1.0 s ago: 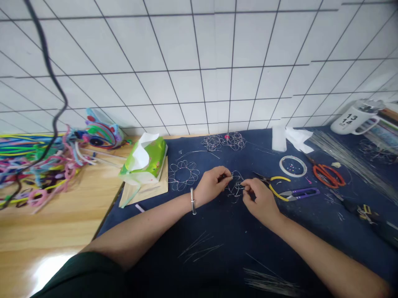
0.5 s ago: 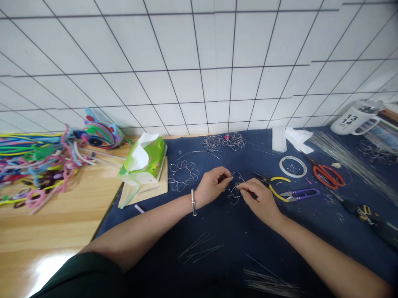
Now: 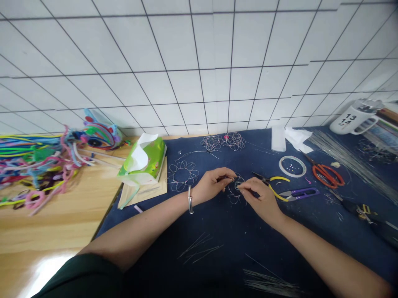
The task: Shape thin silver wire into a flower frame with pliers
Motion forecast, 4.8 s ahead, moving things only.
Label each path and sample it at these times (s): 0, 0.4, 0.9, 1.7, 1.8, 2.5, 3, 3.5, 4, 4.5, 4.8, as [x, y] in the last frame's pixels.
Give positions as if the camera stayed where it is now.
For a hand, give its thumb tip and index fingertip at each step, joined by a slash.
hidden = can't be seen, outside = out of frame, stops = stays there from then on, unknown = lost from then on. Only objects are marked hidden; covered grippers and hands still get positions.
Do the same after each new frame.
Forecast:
silver wire flower frame: [236, 188] [237, 189] [239, 189] [237, 178] [237, 179] [239, 180] [239, 178] [240, 179] [241, 178] [241, 180] [240, 182]
left hand: [231, 181]/[236, 178] [231, 187]/[239, 173] [231, 193]/[240, 176] [232, 183]/[235, 182] [231, 184]/[235, 183] [232, 192]/[239, 194] [231, 188]/[237, 188] [232, 187]/[235, 187] [232, 187]/[236, 188] [232, 189]/[237, 190] [232, 190]/[237, 190]
right hand: [245, 191]/[239, 189] [247, 189]/[243, 187] [249, 189]/[247, 189] [255, 191]/[252, 192] [253, 191]/[251, 191] [249, 193]/[242, 191] [253, 188]/[250, 180] [252, 186]/[255, 177] [251, 189]/[255, 176] [251, 191]/[248, 189] [249, 190]/[251, 179]

